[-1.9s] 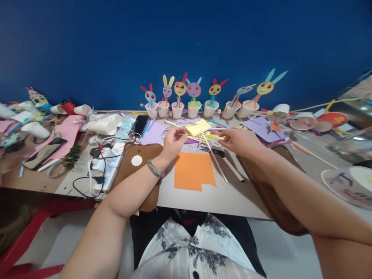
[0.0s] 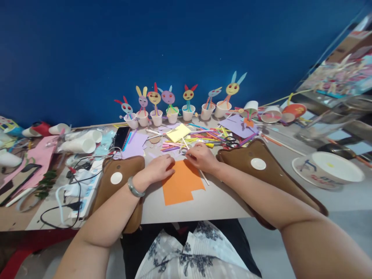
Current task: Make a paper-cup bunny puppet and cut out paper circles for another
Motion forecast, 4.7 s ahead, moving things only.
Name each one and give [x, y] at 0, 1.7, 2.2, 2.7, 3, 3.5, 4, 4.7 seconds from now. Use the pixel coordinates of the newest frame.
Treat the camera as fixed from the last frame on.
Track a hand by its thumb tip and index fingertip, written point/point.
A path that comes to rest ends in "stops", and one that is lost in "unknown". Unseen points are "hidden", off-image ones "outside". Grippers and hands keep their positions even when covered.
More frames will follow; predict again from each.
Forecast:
plain white paper cup: [84, 146] hidden [83, 143] [78, 141] [61, 119] [158, 148] [173, 158] [167, 162]
left hand: [173, 170]/[173, 168] [88, 144]/[85, 140] [90, 130]/[83, 135] [76, 133]/[70, 131] [42, 116]/[40, 111] [150, 150]/[149, 143] [172, 165]/[172, 145] [173, 174]/[169, 150]
right hand: [187, 154]/[187, 159] [180, 171]/[182, 174] [181, 171]/[183, 174] [181, 172]/[183, 174] [180, 172]/[183, 174] [178, 168]/[176, 157] [177, 171]/[175, 156] [199, 144]/[203, 146]

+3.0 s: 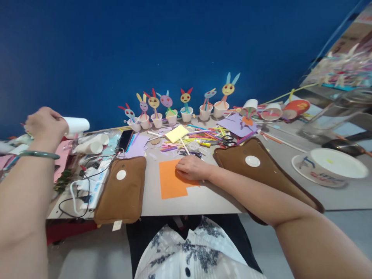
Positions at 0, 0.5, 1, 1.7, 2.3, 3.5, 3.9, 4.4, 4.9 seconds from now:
plain white paper cup: [76, 126] [151, 149] [167, 157] [162, 160] [162, 161] [164, 167] stops
left hand: [62, 124]/[60, 119] [147, 149]/[147, 144] [166, 163]/[168, 145] [169, 172]/[167, 150] [167, 173]/[166, 152] [169, 177]/[169, 163] stops
right hand: [178, 170]/[181, 172] [176, 167]/[174, 156] [173, 168]/[172, 155] [195, 143]/[200, 145] [202, 163]/[208, 164] [192, 155]/[193, 155] [174, 143]/[175, 143] [155, 134]/[158, 130] unknown

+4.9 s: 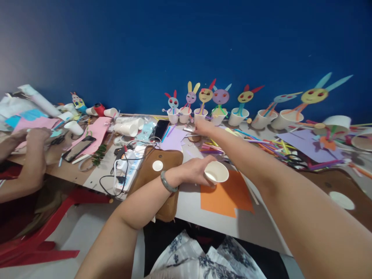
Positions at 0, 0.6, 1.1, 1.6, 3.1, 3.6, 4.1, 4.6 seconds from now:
plain white paper cup: [216, 173] [215, 172] [206, 157] [206, 156] [211, 174] stops
white pen: [200, 128] [215, 126] [257, 173] [233, 190] [234, 179] [234, 178] [248, 187] [236, 189]
orange paper sheet: [226, 193] [226, 193] [226, 193] [226, 193] [222, 178] stops
left hand: [216, 187]/[217, 168] [214, 187]/[217, 167] [213, 168]/[207, 148] [208, 157]/[204, 146] [212, 189]/[212, 170] [209, 190]/[211, 172] stops

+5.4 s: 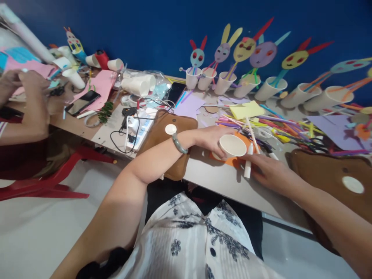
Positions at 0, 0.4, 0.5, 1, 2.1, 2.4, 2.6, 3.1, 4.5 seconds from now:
white pen: [249, 161] [249, 160] [249, 160] [248, 161] [249, 161] [249, 160] [253, 162] [240, 196] [222, 175]
right hand: [251, 167]/[238, 157] [252, 167]/[238, 158] [251, 167]/[238, 158] [251, 167]/[238, 159] [250, 166]/[238, 159] [251, 166]/[238, 158] [254, 168]/[239, 160] [234, 188]/[220, 180] [221, 173]/[217, 173]

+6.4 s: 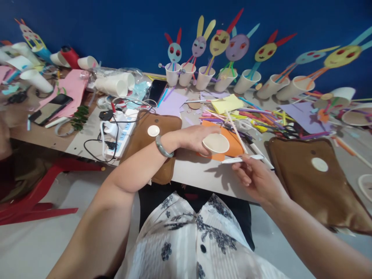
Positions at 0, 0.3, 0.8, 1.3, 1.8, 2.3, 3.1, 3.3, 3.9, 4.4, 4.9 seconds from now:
white pen: [242, 160] [244, 167] [249, 166] [260, 165] [264, 166] [264, 168] [261, 177] [246, 176] [233, 169] [235, 168] [238, 186]
right hand: [238, 151]/[235, 166] [234, 159]/[238, 168] [243, 160]/[227, 161] [258, 159]/[245, 163] [256, 162]/[248, 167] [255, 163]/[250, 172] [242, 171]/[230, 169] [227, 169]/[228, 169] [217, 163]/[217, 165] [218, 161]/[219, 163] [220, 182]/[219, 181]

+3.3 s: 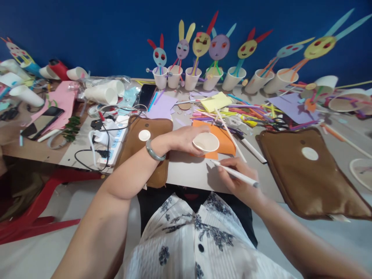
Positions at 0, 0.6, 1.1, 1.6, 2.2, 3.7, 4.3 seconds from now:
white pen: [235, 173] [223, 167] [224, 165] [227, 183] [249, 98] [187, 111] [187, 111]
right hand: [219, 167]/[220, 166] [209, 161]/[210, 163] [210, 160]/[211, 162] [212, 181]/[211, 180] [234, 109]/[235, 121] [268, 112]/[266, 115] [261, 116]/[254, 115]

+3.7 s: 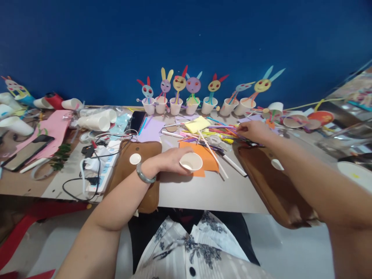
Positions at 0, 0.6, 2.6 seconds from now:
yellow paper piece: [197, 124] [197, 124] [237, 112]
right hand: [239, 132]/[238, 134] [234, 135]/[230, 134] [249, 111]/[249, 108]

